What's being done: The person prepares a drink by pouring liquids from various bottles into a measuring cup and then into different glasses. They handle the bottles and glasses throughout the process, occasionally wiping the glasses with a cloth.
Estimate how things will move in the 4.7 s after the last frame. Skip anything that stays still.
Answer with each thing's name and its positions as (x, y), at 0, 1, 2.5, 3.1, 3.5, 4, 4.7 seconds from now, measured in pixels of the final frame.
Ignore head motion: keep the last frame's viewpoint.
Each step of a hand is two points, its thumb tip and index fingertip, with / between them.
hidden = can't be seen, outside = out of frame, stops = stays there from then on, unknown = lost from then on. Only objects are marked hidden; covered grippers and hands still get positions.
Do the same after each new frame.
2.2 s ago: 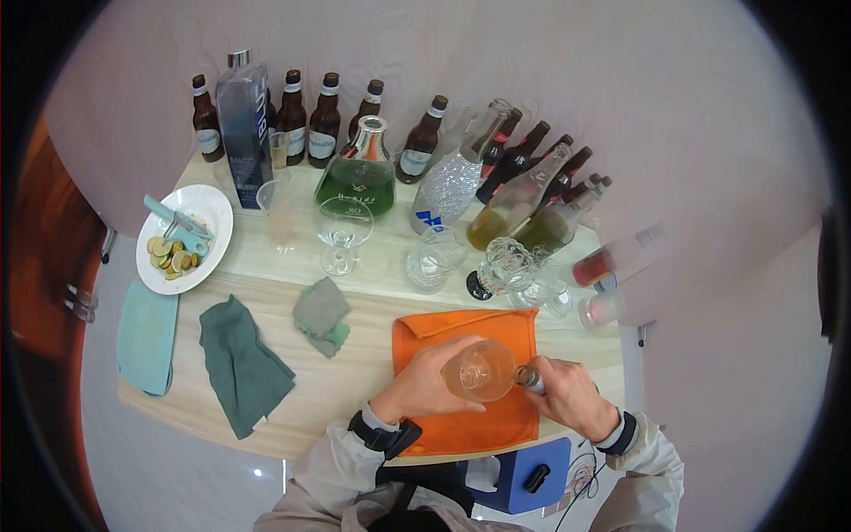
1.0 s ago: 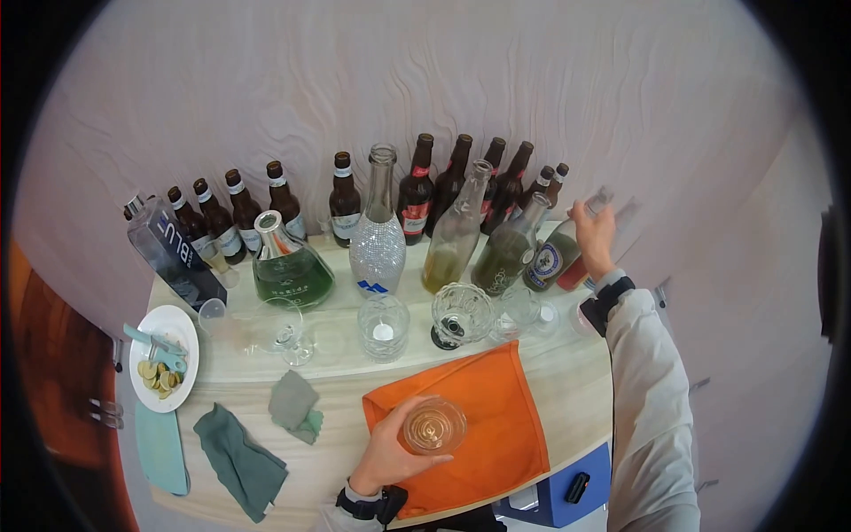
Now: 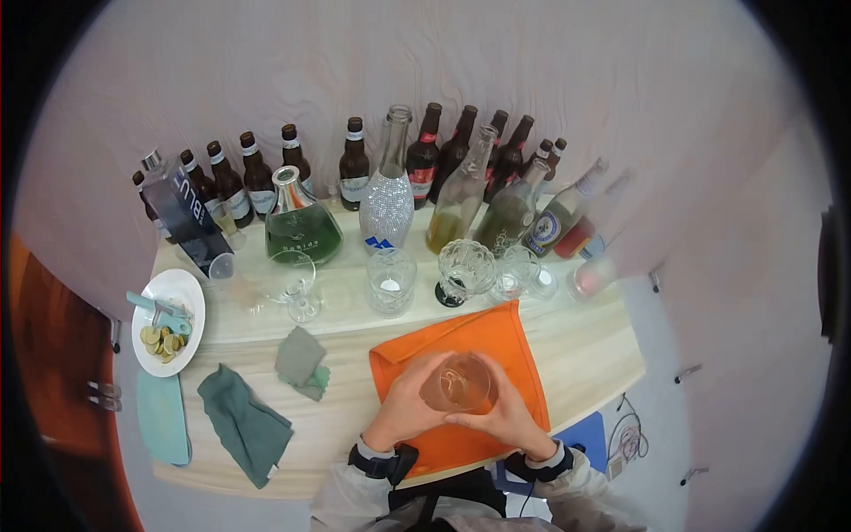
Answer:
pale green glass tumbler: (460, 384) (557, 268) (551, 277) stops
clear textured glass tumbler: (512, 273) (512, 273) (491, 371) (451, 378) (448, 378) (447, 377) (462, 384)
clear bottle of dark olive liquid: (511, 213) (511, 213) (511, 213) (511, 213) (504, 214) (552, 269) (550, 370)
left hand: (464, 414)/(450, 352) (453, 396)/(446, 361) (450, 396)/(441, 352) (459, 407)/(444, 351) (455, 402)/(438, 347) (459, 409)/(439, 351) (462, 420)/(451, 361)
right hand: (447, 421)/(472, 353) (545, 278)/(565, 261) (477, 393)/(502, 346) (526, 219)/(554, 194) (515, 170)/(514, 180) (549, 233)/(557, 236) (510, 385)/(512, 374)

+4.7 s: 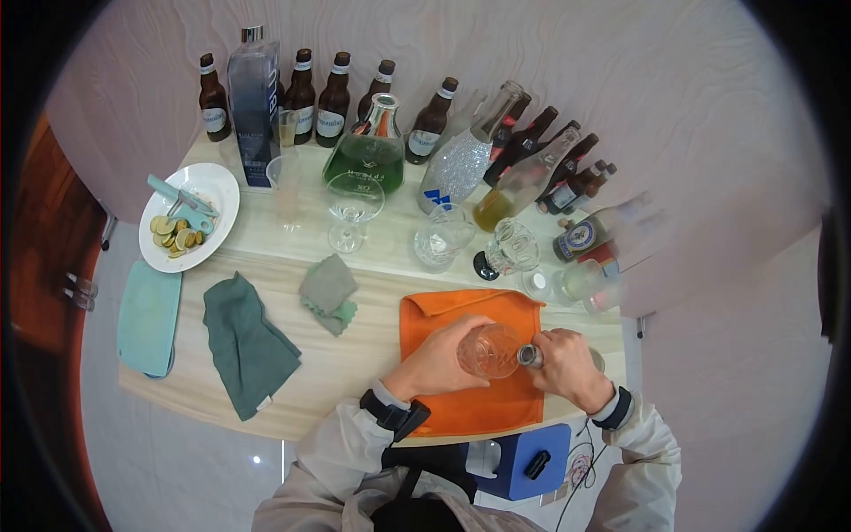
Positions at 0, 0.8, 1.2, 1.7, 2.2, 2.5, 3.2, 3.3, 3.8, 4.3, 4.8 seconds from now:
clear textured glass tumbler: (488, 351) (489, 352) (487, 352) (483, 352) (470, 344) (470, 349) (468, 350) (469, 350) (477, 354) (554, 276) (543, 280)
clear bottle of dark olive liquid: (568, 358) (578, 358) (573, 359) (551, 361) (618, 292) (575, 226) (565, 215) stops
left hand: (487, 385)/(492, 323) (488, 379)/(492, 323) (489, 384)/(493, 321) (491, 387)/(493, 318) (485, 376)/(484, 310) (487, 375)/(488, 317) (487, 370)/(486, 313) (486, 369)/(486, 309) (488, 373)/(494, 315) (485, 361)/(488, 320) (481, 353)/(485, 325)
right hand: (531, 362)/(537, 353) (535, 365)/(541, 352) (535, 362)/(540, 353) (535, 365)/(542, 356) (636, 249)/(634, 258) (599, 189)/(594, 201) (587, 198)/(597, 197) (590, 243)/(604, 230) (477, 375)/(509, 321) (552, 282)/(583, 260) (543, 283)/(570, 264)

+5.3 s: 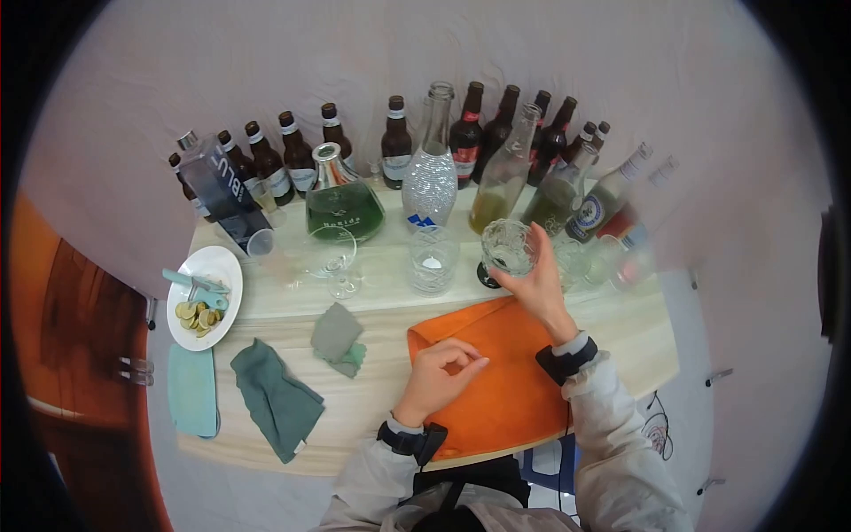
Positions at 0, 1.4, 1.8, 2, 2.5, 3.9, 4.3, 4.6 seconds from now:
scalloped glass goblet with black base: (508, 250) (472, 351) (470, 354) (472, 358) stops
clear bottle of yellow liquid: (503, 178) (502, 205) (577, 310) (567, 344) (586, 345) stops
left hand: (482, 366)/(469, 368) (492, 374)/(462, 319) (491, 379)/(463, 322) stops
right hand: (491, 275)/(532, 223) (506, 156)/(514, 162) (544, 322)/(554, 308) (545, 352)/(548, 336) (554, 359)/(552, 343) (559, 349)/(557, 340) stops

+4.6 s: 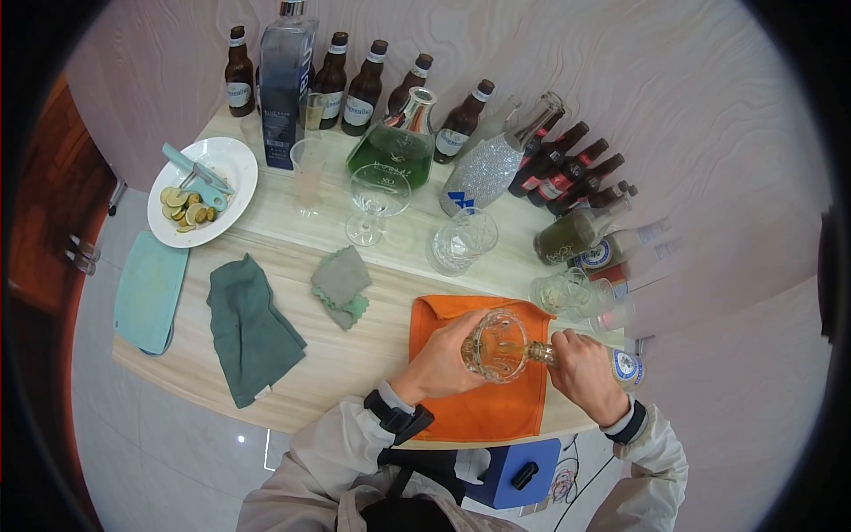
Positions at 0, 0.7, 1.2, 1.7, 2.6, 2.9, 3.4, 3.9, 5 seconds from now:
scalloped glass goblet with black base: (496, 346) (490, 340) (491, 340) (493, 347) (501, 343) (532, 276) (530, 258) stops
clear bottle of yellow liquid: (594, 360) (579, 364) (600, 250) (542, 201) (532, 204) stops
clear textured glass tumbler: (463, 239) (463, 239) (463, 239) (463, 239) (463, 239) (463, 239) (463, 239) (463, 239) (487, 336)
sparkly silver bottle with blue logo: (487, 168) (487, 168) (487, 168) (487, 168) (487, 168) (487, 168) (487, 168) (487, 168) (615, 216)
left hand: (497, 374)/(493, 311) (502, 376)/(498, 309) (502, 372)/(500, 312) (495, 371)/(491, 311) (500, 376)/(498, 306) (473, 319)/(463, 314) (456, 313)/(445, 324) (454, 305)/(426, 262) (498, 373)/(484, 303)
right hand: (556, 361)/(561, 350) (561, 366)/(570, 356) (636, 212)/(636, 216) (569, 163)/(569, 172) (485, 375)/(516, 304) (517, 295)/(558, 248) (506, 270)/(555, 228) (459, 268)/(511, 206) (676, 146)/(679, 171)

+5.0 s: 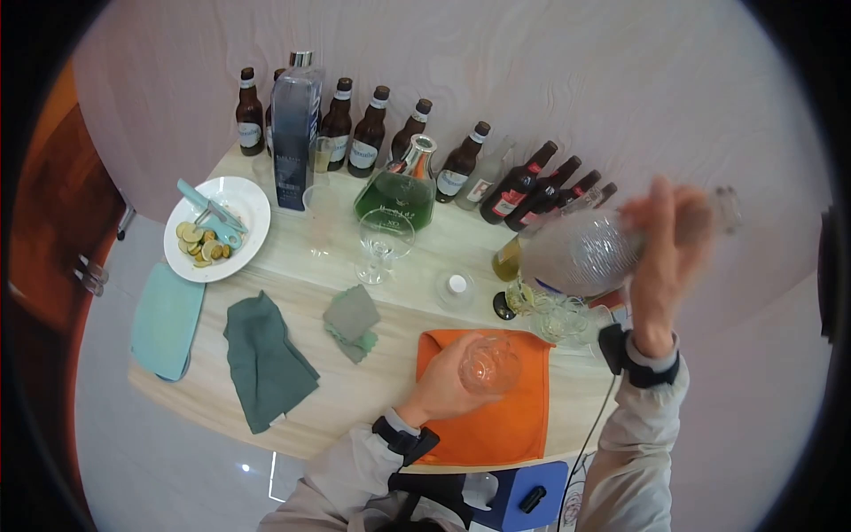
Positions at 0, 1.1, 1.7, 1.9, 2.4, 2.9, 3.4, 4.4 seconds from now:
sparkly silver bottle with blue logo: (598, 251) (605, 384) (612, 382) (615, 380) (622, 380) (626, 381) (628, 382) hidden
right hand: (649, 185)/(654, 207) (546, 383)/(550, 375) (549, 380)/(551, 373) (550, 380)/(552, 373) (557, 381)/(555, 372) stops

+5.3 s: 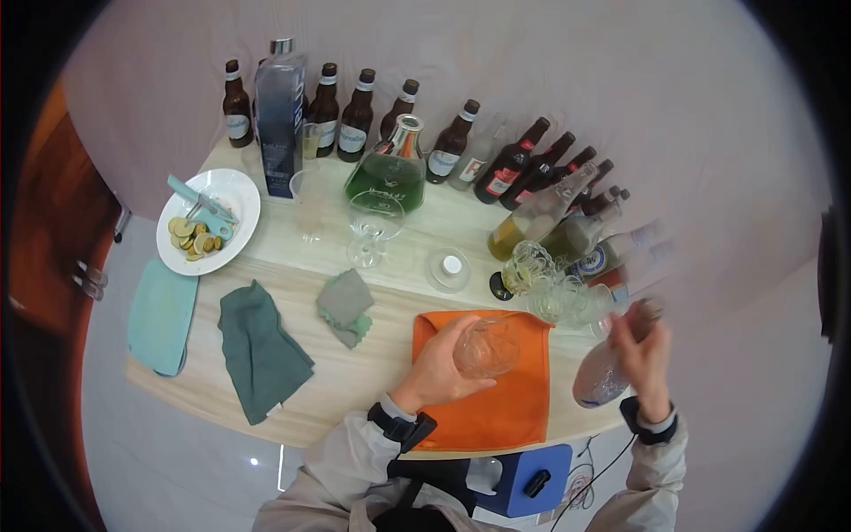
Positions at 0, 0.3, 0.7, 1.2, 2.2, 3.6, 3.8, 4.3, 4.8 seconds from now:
clear textured glass tumbler: (485, 348) (483, 350) (484, 345) (480, 341) (461, 257) (461, 259) (461, 259) hidden hidden
sparkly silver bottle with blue logo: (608, 367) (632, 242) (496, 187) (483, 189) stops
clear stemmed coupe glass: (374, 225) (374, 225) (374, 225) (374, 225) hidden (371, 222) (367, 256) (351, 284) (372, 310)
decanter of green liquid with silver neck: (388, 174) (388, 174) (388, 174) (388, 174) (388, 174) (388, 174) (388, 174) (385, 181) (393, 219)
left hand: (492, 385)/(478, 317) (489, 381)/(474, 319) (491, 372)/(480, 318) (491, 367)/(473, 310) (471, 278)/(452, 239) (395, 243)/(367, 206) (392, 274)/(362, 229) (382, 292)/(342, 247) (393, 332)/(362, 268)
right hand: (615, 318)/(624, 318) (711, 170)/(707, 174) (524, 118)/(527, 132) (499, 123)/(502, 140) (561, 411)/(581, 396) (577, 416)/(594, 398) (576, 376)/(589, 345) (375, 141)/(393, 153) (394, 170)/(411, 179)

